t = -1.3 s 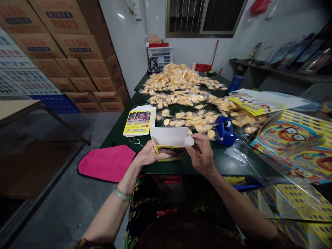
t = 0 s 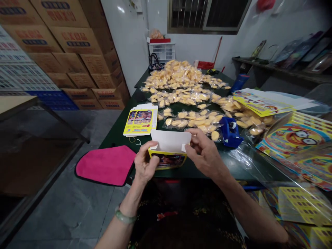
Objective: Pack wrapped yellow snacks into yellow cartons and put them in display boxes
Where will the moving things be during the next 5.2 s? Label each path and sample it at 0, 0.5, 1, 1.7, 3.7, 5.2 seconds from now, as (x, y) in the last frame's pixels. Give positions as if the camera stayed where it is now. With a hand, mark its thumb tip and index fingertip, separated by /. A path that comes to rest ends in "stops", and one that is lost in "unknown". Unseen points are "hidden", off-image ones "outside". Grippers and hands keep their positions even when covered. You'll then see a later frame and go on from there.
yellow printed carton: (169, 154) (167, 156) (168, 157) (169, 161) (178, 155) (180, 155)
left hand: (157, 154)/(156, 145) (153, 143)/(152, 143) (159, 149)/(155, 146) (159, 153)/(162, 154) (177, 153)/(170, 150) (176, 157)/(188, 150)
right hand: (185, 146)/(184, 137) (185, 143)/(175, 143) (181, 151)/(177, 146) (185, 156)/(176, 152) (230, 138)/(231, 139) (181, 152)/(182, 162)

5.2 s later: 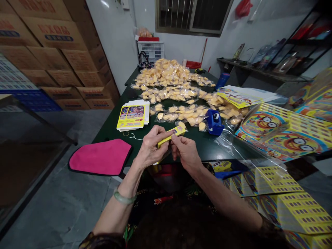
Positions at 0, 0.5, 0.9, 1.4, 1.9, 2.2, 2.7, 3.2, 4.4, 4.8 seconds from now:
yellow printed carton: (170, 138) (162, 146) (166, 146) (157, 142) (161, 134) (159, 134) (156, 138) (159, 138) (160, 144) (156, 141)
wrapped yellow snacks: hidden hidden hidden hidden (196, 112) (197, 103) (183, 120) (180, 119) (174, 134) hidden
left hand: (167, 140)/(177, 133) (149, 128)/(149, 128) (148, 131)/(143, 127) (163, 153)/(153, 129) (166, 146)/(155, 124) (166, 143)/(158, 122) (163, 146)/(154, 125) (167, 145)/(159, 125) (166, 152)/(164, 133) (165, 149)/(155, 130)
right hand: (171, 134)/(172, 144) (182, 161)/(181, 148) (184, 150)/(177, 150) (185, 129)/(188, 117) (194, 107)/(193, 108) (196, 101)/(197, 102) (179, 119)/(182, 119) (180, 110)/(181, 109) (179, 131)/(176, 131) (163, 126)/(156, 121)

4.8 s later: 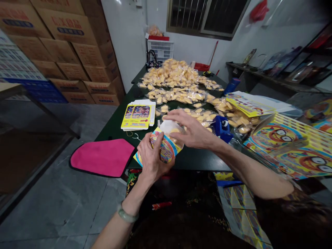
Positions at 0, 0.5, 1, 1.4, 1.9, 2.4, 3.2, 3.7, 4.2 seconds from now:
yellow printed carton: (163, 147) (158, 141) (161, 142) (163, 142) (164, 141) (166, 143) (167, 146) stops
wrapped yellow snacks: (189, 130) (189, 130) (189, 130) (189, 130) (187, 127) (205, 102) (214, 107) (186, 131) (190, 123)
left hand: (171, 156)/(162, 134) (167, 149)/(145, 131) (172, 149)/(153, 131) (173, 150)/(153, 132) (172, 150)/(155, 130) (173, 152)/(165, 130) (173, 155)/(167, 132) (175, 154)/(168, 134) (174, 155)/(169, 134)
right hand: (173, 132)/(165, 127) (190, 125)/(178, 121) (213, 129)/(211, 127) (191, 131)/(188, 132) (189, 134)/(184, 129) (212, 97)/(214, 100) (211, 91)/(212, 99) (181, 122)/(186, 120) (188, 120)/(194, 118)

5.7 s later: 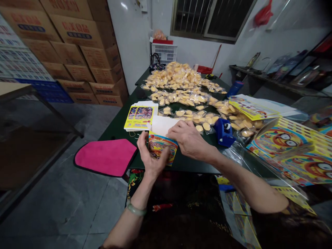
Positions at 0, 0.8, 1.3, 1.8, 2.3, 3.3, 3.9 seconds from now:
yellow printed carton: (162, 145) (167, 148) (167, 150) (166, 152) (165, 152) (164, 152) (166, 155)
left hand: (168, 144)/(147, 130) (151, 141)/(151, 141) (151, 140)/(150, 141) (150, 141)/(150, 143) (149, 141)/(152, 143) (161, 140)/(163, 139) (156, 148)/(165, 142)
right hand: (175, 138)/(169, 141) (192, 131)/(191, 122) (183, 139)/(178, 135) (176, 141)/(176, 134) (180, 139)/(176, 140) (174, 140)/(175, 141) (178, 146)/(175, 144)

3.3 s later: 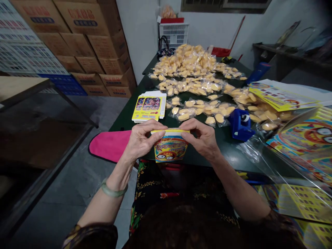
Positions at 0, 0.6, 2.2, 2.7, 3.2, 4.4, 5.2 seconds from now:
yellow printed carton: (170, 145) (173, 148) (174, 133) (173, 133) (154, 134) stops
blue tape dispenser: (241, 125) (241, 125) (241, 125) (237, 118) (239, 118) (245, 123) (248, 125)
left hand: (167, 133)/(169, 133) (162, 141)/(171, 135) (174, 132)/(174, 128) (175, 132)/(176, 127) (201, 122)/(198, 102) (226, 119)/(240, 116) (233, 130)/(245, 113)
right hand: (181, 133)/(182, 134) (186, 140)/(182, 137) (251, 119)/(250, 120) (245, 123)/(244, 124) (246, 120)/(244, 122) (254, 128)/(256, 129) (255, 127)/(260, 126)

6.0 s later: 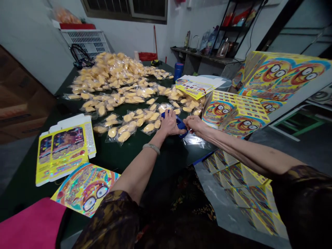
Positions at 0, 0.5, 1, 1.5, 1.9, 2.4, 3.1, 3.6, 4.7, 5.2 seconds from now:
yellow printed carton: (86, 189) (86, 189) (86, 189) (86, 189) (86, 189) (86, 189) (86, 189) (86, 189) (86, 189) (99, 188)
strip of clear tape: hidden hidden hidden (188, 127) (191, 127) (205, 135) (169, 153) (130, 180) (119, 186) (114, 167)
left hand: (185, 131)/(176, 111) (184, 131)/(176, 112) (184, 132)/(176, 111) (183, 132)/(177, 112) (182, 132)/(177, 112) (183, 129)/(176, 109) (173, 162)/(169, 152) (133, 180)/(134, 174) (111, 187)/(117, 186) (78, 196)/(57, 194)
right hand: (182, 121)/(186, 123) (184, 124)/(188, 127) (186, 124)/(191, 129) (188, 127)/(193, 132) (190, 128)/(194, 134) (210, 133)/(210, 139) (173, 152)/(170, 156) (129, 187)/(138, 186) (124, 187)/(135, 189) (118, 182)/(121, 173)

